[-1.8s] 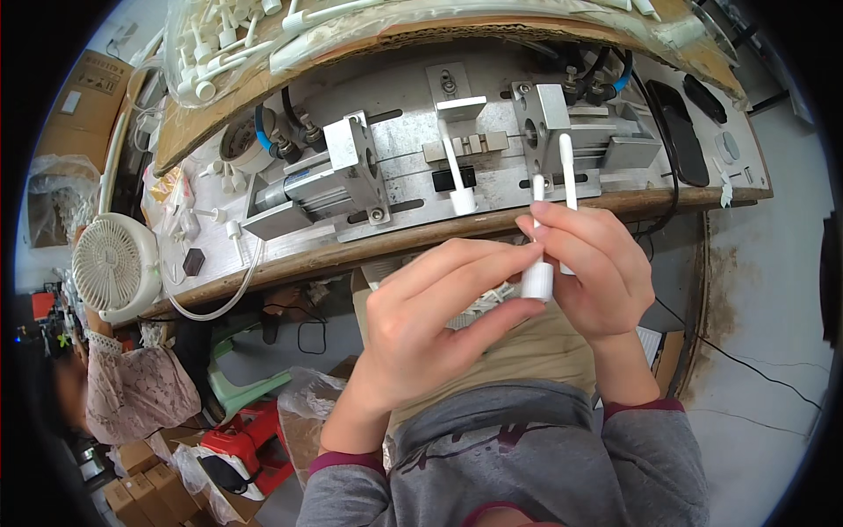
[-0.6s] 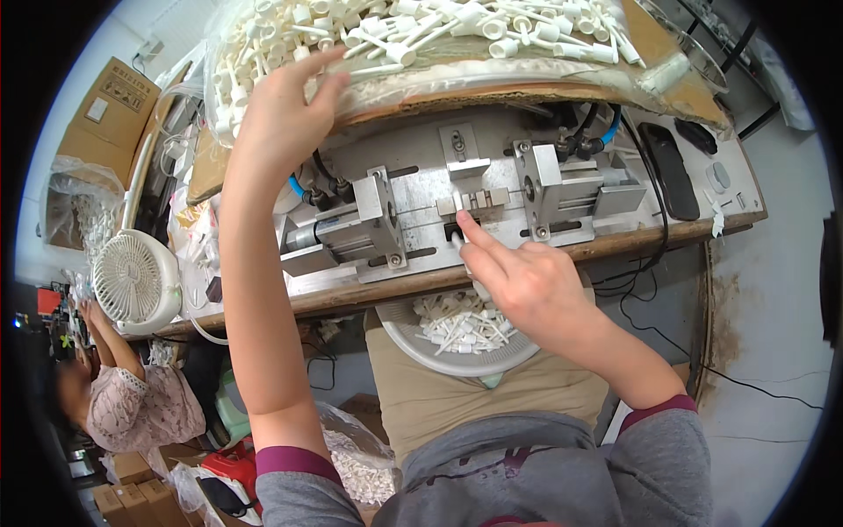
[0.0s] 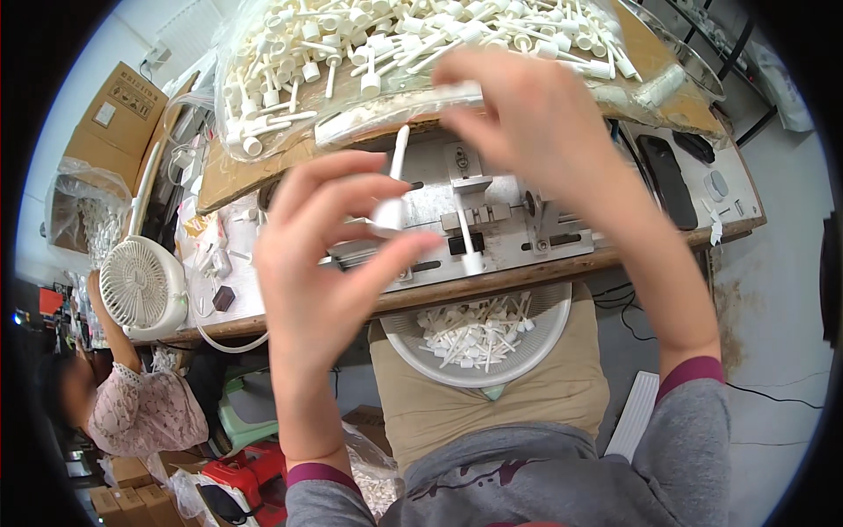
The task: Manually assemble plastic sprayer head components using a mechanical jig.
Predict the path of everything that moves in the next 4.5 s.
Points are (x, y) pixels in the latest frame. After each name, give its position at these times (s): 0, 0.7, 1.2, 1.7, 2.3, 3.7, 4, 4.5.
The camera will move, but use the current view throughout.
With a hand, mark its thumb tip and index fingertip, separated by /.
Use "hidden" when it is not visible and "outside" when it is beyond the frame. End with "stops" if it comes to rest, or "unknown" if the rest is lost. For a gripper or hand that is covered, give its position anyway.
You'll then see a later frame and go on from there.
white sprayer nozzle: (394, 191) (459, 203) (459, 206) hidden hidden hidden hidden hidden
bunch of white sprayer nozzles: hidden (429, 16) (476, 26) (553, 239) (577, 279) (567, 268) (571, 285) (589, 294)
white sprayer nozzle: hidden hidden hidden (469, 252) (458, 211) hidden hidden hidden
white sprayer nozzle: hidden hidden hidden hidden hidden hidden (467, 252) (463, 214)
left hand: (410, 227)/(397, 191) (473, 278)/(473, 251) (472, 282)/(471, 251) (470, 302)/(480, 266) (471, 275)/(473, 248) (540, 357)/(548, 308) (472, 291)/(468, 262) (489, 293)/(487, 251)
right hand: (442, 111)/(458, 92) (444, 28)/(449, 14) (459, 5)/(464, 6) (512, 241)/(508, 244) (558, 256)/(549, 233) (529, 244)/(537, 292) (606, 226)/(551, 280) (626, 223)/(590, 283)

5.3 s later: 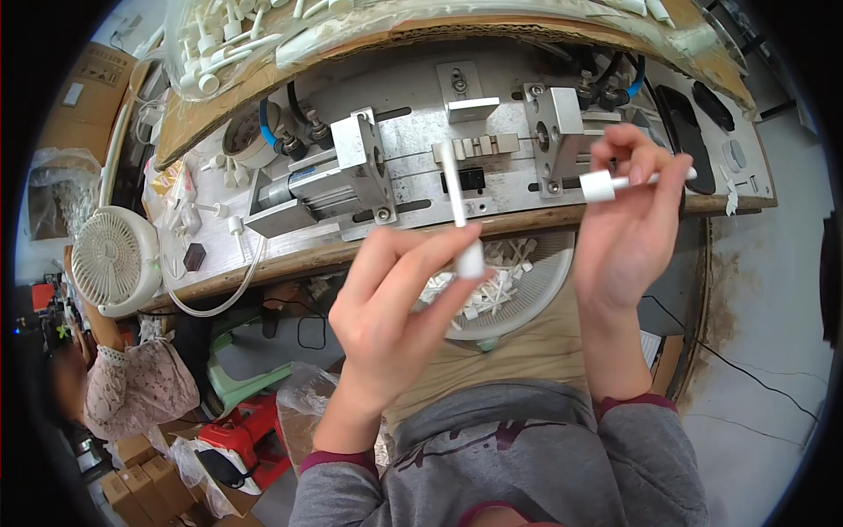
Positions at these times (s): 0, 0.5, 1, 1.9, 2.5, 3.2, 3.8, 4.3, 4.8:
bunch of white sprayer nozzles: (622, 182) (585, 234) hidden hidden hidden hidden hidden hidden hidden
white sprayer nozzle: (460, 217) (453, 142) hidden hidden hidden hidden hidden hidden hidden
white sprayer nozzle: hidden hidden (494, 210) (452, 140) hidden hidden hidden hidden hidden
bunch of white sprayer nozzles: hidden hidden hidden outside (558, 107) (604, 151) (603, 158) (639, 196) (556, 227)
white sprayer nozzle: hidden hidden hidden hidden (467, 201) (455, 136) hidden hidden hidden
white sprayer nozzle: hidden hidden hidden hidden hidden hidden (487, 241) (454, 142) (462, 185)
left hand: (480, 280)/(470, 229) (471, 219)/(468, 188) (497, 277)/(502, 236) (466, 221)/(465, 195) (466, 240)/(449, 156) (470, 220)/(468, 187) (486, 268)/(477, 207) (475, 225)/(472, 195) (539, 296)/(536, 235)
right hand: (691, 165)/(635, 182) (611, 178)/(573, 181) (571, 111)/(544, 120) outside (514, 141)/(493, 142) (603, 136)/(592, 129) (579, 160)/(566, 151) (579, 175)/(599, 148) (535, 228)/(536, 199)

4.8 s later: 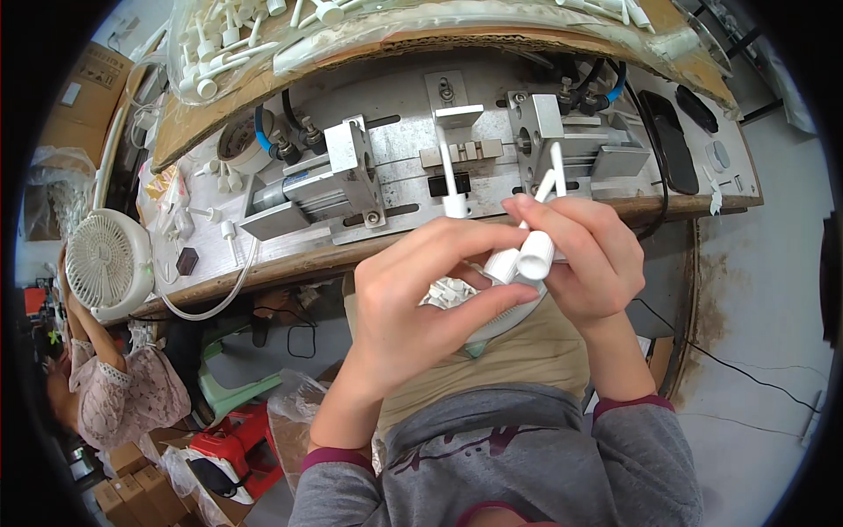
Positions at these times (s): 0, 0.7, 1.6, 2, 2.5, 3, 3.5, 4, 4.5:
white plastic basket of parts: (461, 296) (461, 296) (461, 296) (461, 296) (461, 296) (458, 286) (481, 291) (477, 277) (469, 278)
bunch of white sprayer nozzles: (541, 227) (568, 202) (573, 185) (479, 178) (448, 187) hidden hidden hidden hidden
white sprayer nozzle: hidden (554, 224) (444, 146) (462, 228) hidden hidden hidden hidden hidden
left hand: (526, 292)/(522, 233) (459, 224)/(459, 191) (465, 223)/(464, 192) (467, 276)/(463, 242) (474, 312)/(468, 279) (428, 336)/(435, 322) (444, 345)/(446, 330) (468, 350)/(481, 327) (474, 352)/(484, 326)
right hand: (522, 228)/(522, 200) (544, 206)/(556, 186) (540, 217)/(562, 169) (496, 228)/(491, 196) (463, 209)/(461, 191) (458, 314)/(448, 305) (533, 317)/(528, 310) (654, 151)/(694, 137) (644, 145)/(686, 130)

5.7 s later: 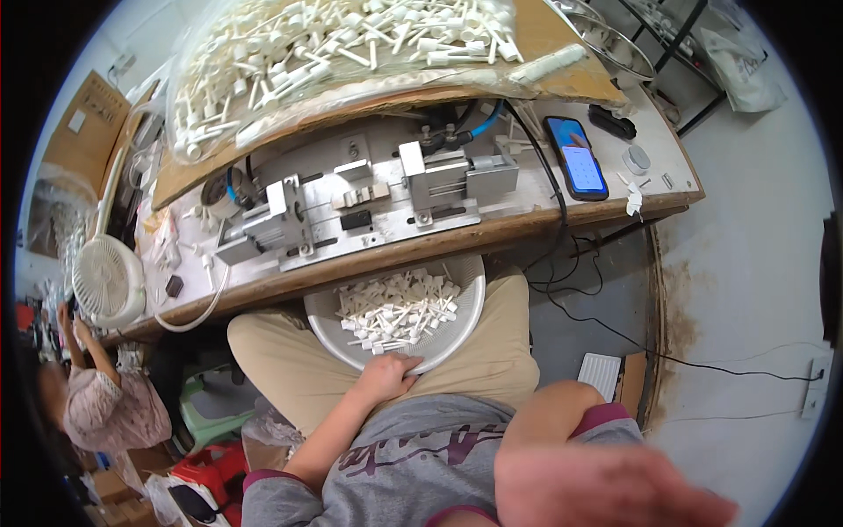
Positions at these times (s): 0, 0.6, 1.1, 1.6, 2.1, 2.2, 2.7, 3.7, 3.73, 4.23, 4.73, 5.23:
bunch of white sprayer nozzles: hidden hidden (442, 50) (388, 55) (342, 150) (361, 185) (386, 207) (427, 226) (426, 227) (424, 226) (412, 255) (400, 230)
white sprayer nozzle: hidden hidden hidden hidden hidden hidden (375, 283) (342, 198) (344, 206) hidden hidden hidden
white sprayer nozzle: hidden hidden hidden hidden hidden hidden hidden hidden hidden (340, 197) (340, 222) hidden
white sprayer nozzle: hidden hidden hidden hidden hidden hidden hidden hidden hidden hidden (386, 263) (349, 196)
left hand: (412, 380)/(417, 361) (422, 375)/(427, 358) (427, 374)/(435, 358) (426, 370)/(433, 353) (340, 247)/(306, 197) (351, 251)/(333, 203) (383, 325)/(372, 267) (370, 263)/(366, 230) (374, 267)/(370, 232) (361, 254)/(357, 233) (386, 294)/(375, 244) (364, 250)/(360, 225)
right hand: outside/(702, 520) (534, 516)/outside (466, 51)/(441, 39) (405, 64)/(411, 53) (327, 138)/(333, 152) (336, 182)/(340, 196) (370, 201)/(373, 208) (414, 213)/(410, 205) (412, 214)/(408, 209) (401, 231)/(399, 211) (397, 267)/(390, 246) (376, 264)/(389, 218)

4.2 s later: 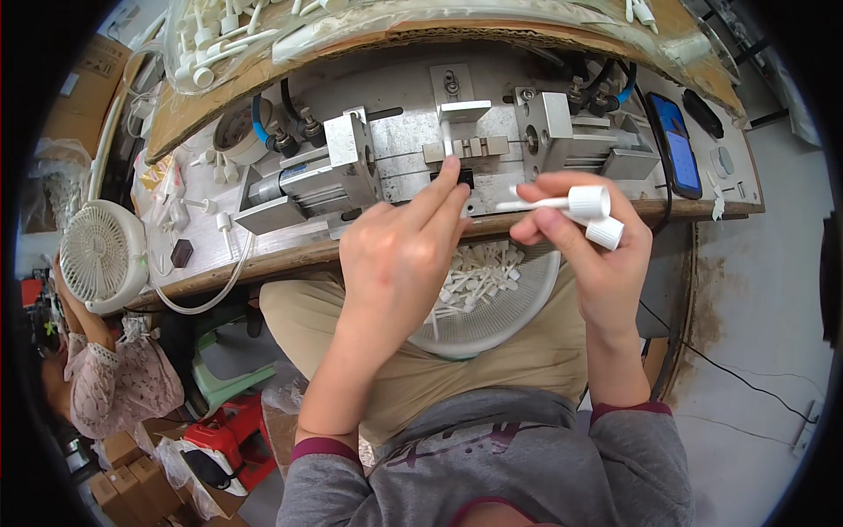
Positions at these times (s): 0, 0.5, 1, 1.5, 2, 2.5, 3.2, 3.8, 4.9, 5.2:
bunch of white sprayer nozzles: (577, 211) (551, 244) (551, 213) (489, 177) (445, 142) hidden hidden hidden hidden hidden
white sprayer nozzle: (448, 142) (454, 181) hidden hidden hidden hidden hidden hidden hidden hidden
white sprayer nozzle: hidden (515, 250) (448, 140) (454, 181) hidden hidden hidden hidden hidden hidden
white sprayer nozzle: hidden hidden hidden hidden (353, 1) (438, 173) (449, 176) hidden hidden hidden
bunch of white sprayer nozzles: hidden hidden hidden hidden hidden hidden (524, 32) (568, 189) (610, 222) (566, 226)
left hand: (459, 222)/(459, 194) (511, 294)/(515, 226) (463, 218)/(466, 183) outside (364, 12)/outside (441, 220)/(443, 181) (473, 225)/(462, 174) (457, 230)/(456, 198) (465, 239)/(461, 210) (458, 207)/(457, 196)
right hand: (545, 210)/(541, 180) (520, 252)/(530, 229) (504, 252)/(540, 192) (495, 229)/(501, 202) (464, 220)/(472, 206) outside (498, 35)/outside (548, 190)/(560, 162) (615, 220)/(613, 180) (583, 250)/(580, 233)

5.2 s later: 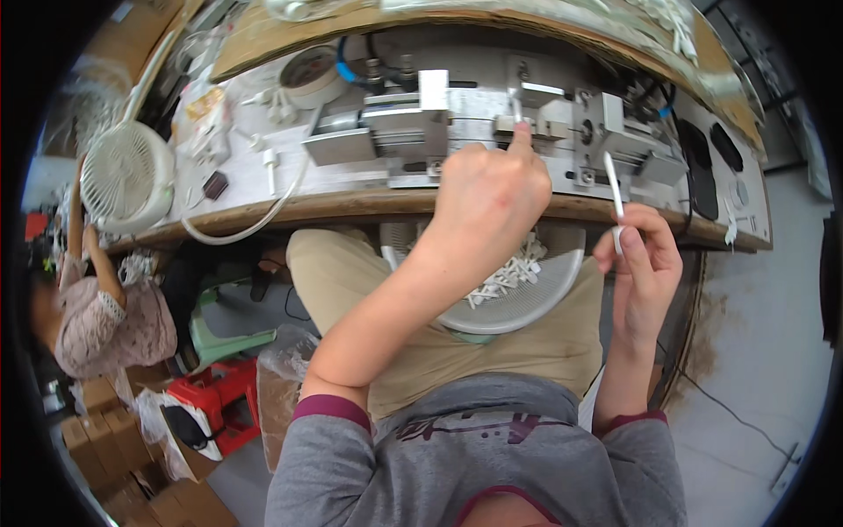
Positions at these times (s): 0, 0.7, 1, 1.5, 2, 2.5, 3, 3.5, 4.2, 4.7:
bunch of white sprayer nozzles: (615, 204) (560, 164) (520, 119) (529, 144) hidden hidden hidden hidden hidden hidden
white sprayer nozzle: hidden hidden hidden outside (518, 60) (513, 129) (519, 117) hidden hidden hidden
white sprayer nozzle: hidden hidden hidden hidden hidden outside outside (519, 130) (529, 141) hidden
white sprayer nozzle: hidden hidden hidden hidden hidden hidden hidden outside (586, 17) (517, 126)
left hand: (517, 179)/(517, 169) outside outside outside (530, 106)/(528, 62) (516, 196)/(520, 170) (518, 197)/(525, 159) (512, 181)/(528, 141) (541, 168)/(540, 126) outside
right hand: (623, 232)/(621, 218) (551, 204)/(563, 176) (534, 189)/(537, 177) (584, 94)/(595, 68) outside outside outside outside (573, 30)/(589, 20) (532, 197)/(533, 175)

